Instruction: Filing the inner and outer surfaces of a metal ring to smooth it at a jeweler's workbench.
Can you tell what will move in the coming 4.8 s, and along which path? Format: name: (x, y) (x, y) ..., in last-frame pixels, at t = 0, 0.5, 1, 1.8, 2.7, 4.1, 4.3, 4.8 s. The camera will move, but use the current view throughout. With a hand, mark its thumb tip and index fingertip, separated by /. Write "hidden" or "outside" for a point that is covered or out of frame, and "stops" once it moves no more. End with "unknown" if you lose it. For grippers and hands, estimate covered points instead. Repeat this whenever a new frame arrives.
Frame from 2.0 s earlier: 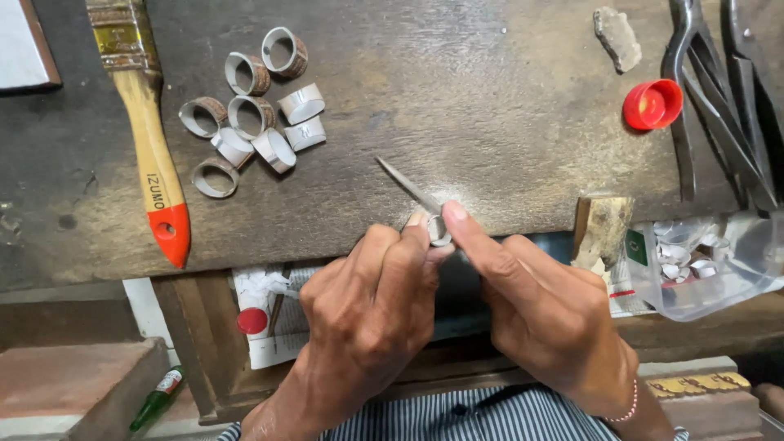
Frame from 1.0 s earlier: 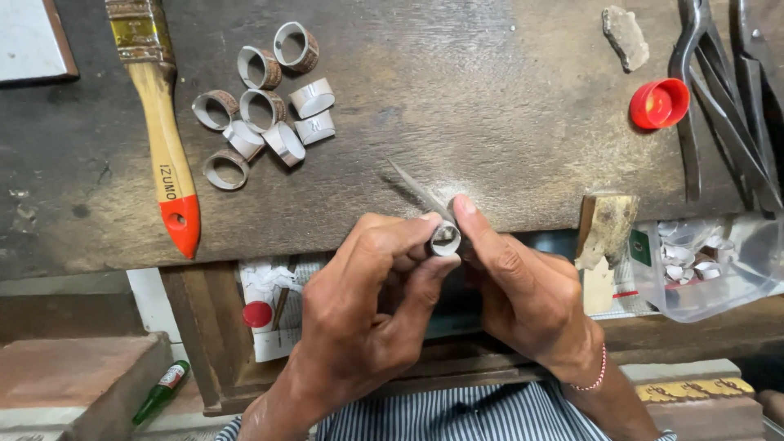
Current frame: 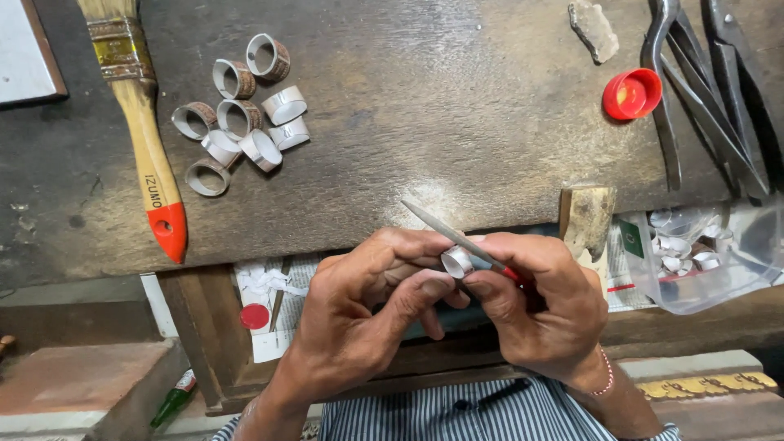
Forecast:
silver metal ring: (457, 261) (454, 274) (398, 248) (387, 243) (392, 247) (412, 249) (427, 228) (427, 230)
metal file with red handle: (461, 240) (453, 238) (416, 195) (405, 197) (398, 198) (471, 193) (465, 196) (460, 207)
left hand: (438, 282)/(444, 255) (450, 304)/(441, 269) (408, 279)/(404, 234) (375, 265)/(386, 221) (404, 292)/(394, 225) (406, 270)/(402, 231) (423, 242)/(420, 203) (437, 236)/(417, 218)
right hand: (478, 278)/(486, 248) (484, 273)/(483, 241) (463, 263)/(450, 215) (457, 265)/(442, 216) (447, 259)/(437, 219) (499, 264)/(499, 216) (500, 271)/(494, 218) (502, 268)/(493, 225)

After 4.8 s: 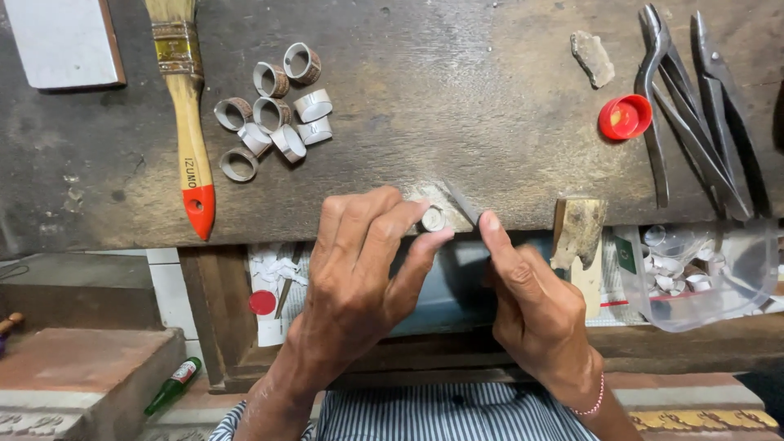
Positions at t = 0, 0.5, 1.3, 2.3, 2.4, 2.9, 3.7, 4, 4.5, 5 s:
metal file with red handle: (464, 206) (448, 213) (461, 213) (448, 212) (445, 207) (447, 213) (445, 205) (450, 215) (439, 197) (433, 195)
right hand: (500, 265)/(493, 224) (490, 270)/(475, 229) (512, 260)/(490, 230) (489, 262)/(473, 232) (488, 256)/(469, 226) (501, 265)/(472, 233) (498, 268)/(470, 233) (496, 281)/(473, 242) (492, 252)/(468, 220) (478, 256)/(465, 220)

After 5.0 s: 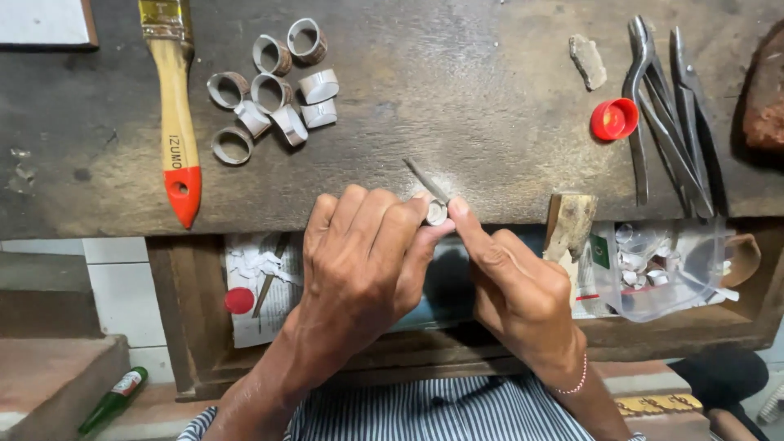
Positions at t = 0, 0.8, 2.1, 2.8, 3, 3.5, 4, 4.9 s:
metal file with red handle: (431, 186) (435, 187) (435, 194) (446, 210) (438, 195) stops
right hand: (474, 248)/(464, 211) (478, 246)/(461, 209) (482, 247)/(468, 210) (491, 270)/(471, 231) (478, 260)/(461, 216) (484, 258)/(463, 218) (483, 259)/(473, 216) (477, 266)/(465, 218)

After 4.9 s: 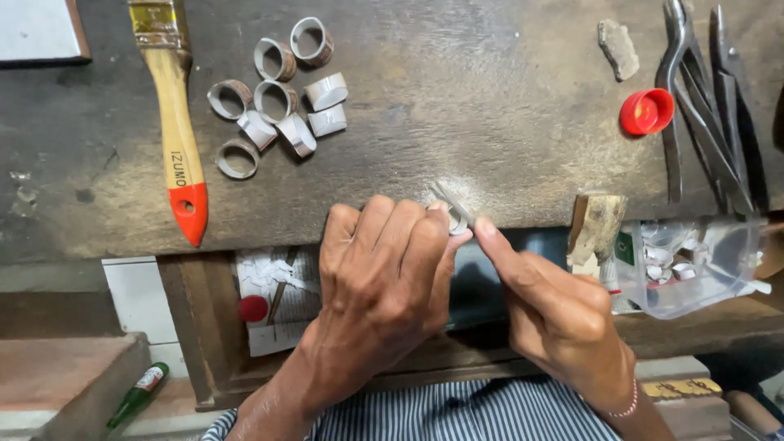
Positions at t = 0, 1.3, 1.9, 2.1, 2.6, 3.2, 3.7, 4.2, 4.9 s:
metal file with red handle: (456, 205) (451, 200) (454, 202) (462, 209) (454, 202) (463, 205) (460, 210) (467, 216) (462, 207)
left hand: (463, 228)/(442, 222) (462, 225)/(441, 229) (466, 228)/(443, 231) (467, 225)/(439, 227) (461, 227)/(439, 230) (463, 229)/(442, 220) (448, 221)/(437, 218) (460, 225)/(436, 217) (452, 219)/(439, 221)
right hand: (497, 275)/(484, 226) (499, 275)/(485, 227) (503, 267)/(485, 227) (508, 285)/(492, 239) (501, 279)/(489, 228) (512, 271)/(492, 230) (510, 267)/(487, 225) (521, 277)/(494, 234) (514, 271)/(491, 228)

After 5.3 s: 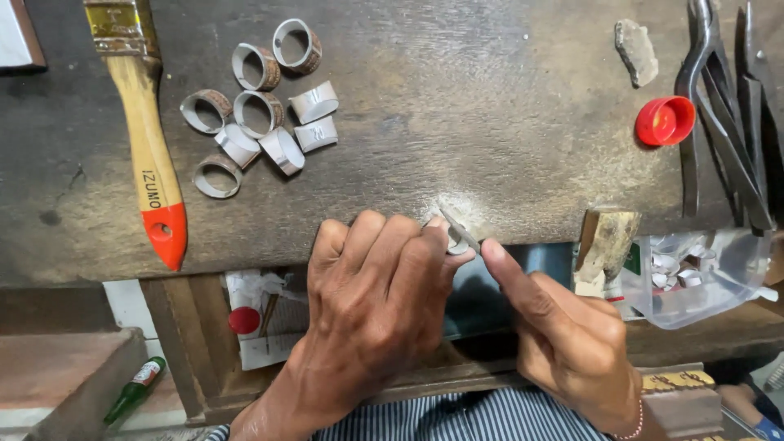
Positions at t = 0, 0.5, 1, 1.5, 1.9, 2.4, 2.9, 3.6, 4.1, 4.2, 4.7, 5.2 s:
metal file with red handle: (462, 232) (456, 212) (464, 229) (467, 224) (460, 224) (460, 224) (464, 222) (460, 218) (467, 236) (454, 217) (476, 219) (467, 226)
right hand: (518, 292)/(496, 252) (507, 288)/(484, 245) (516, 293)/(494, 253) (523, 292)/(510, 254) (519, 294)/(496, 249) (518, 289)/(494, 251) (524, 282)/(499, 249) (530, 277)/(491, 244) (527, 309)/(504, 267) (519, 278)/(489, 243) (539, 284)/(511, 246) (530, 294)/(501, 260)

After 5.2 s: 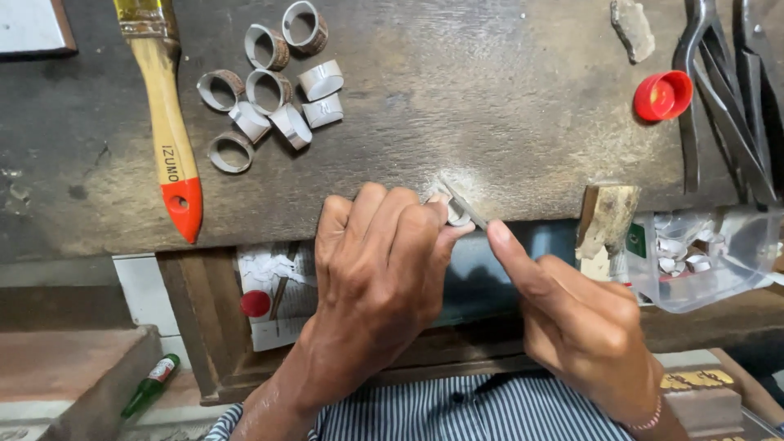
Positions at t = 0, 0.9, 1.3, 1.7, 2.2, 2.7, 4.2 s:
silver metal ring: (457, 212) (461, 216) (493, 258) (503, 276) (498, 265) stops
metal file with red handle: (466, 205) (458, 204) (511, 233) (552, 240) (539, 244) (538, 252) (533, 248)
left hand: (459, 226)/(435, 226) (461, 224)/(430, 240) (488, 277)/(470, 259) (517, 307)/(507, 270) (508, 292)/(502, 246) (509, 297)/(496, 263) (512, 286)/(514, 256)
right hand: (527, 270)/(497, 235) (523, 263)/(487, 230) (514, 281)/(513, 245) (517, 282)/(523, 266) (512, 274)/(517, 257) (515, 285)/(522, 255) (532, 270)/(523, 245)

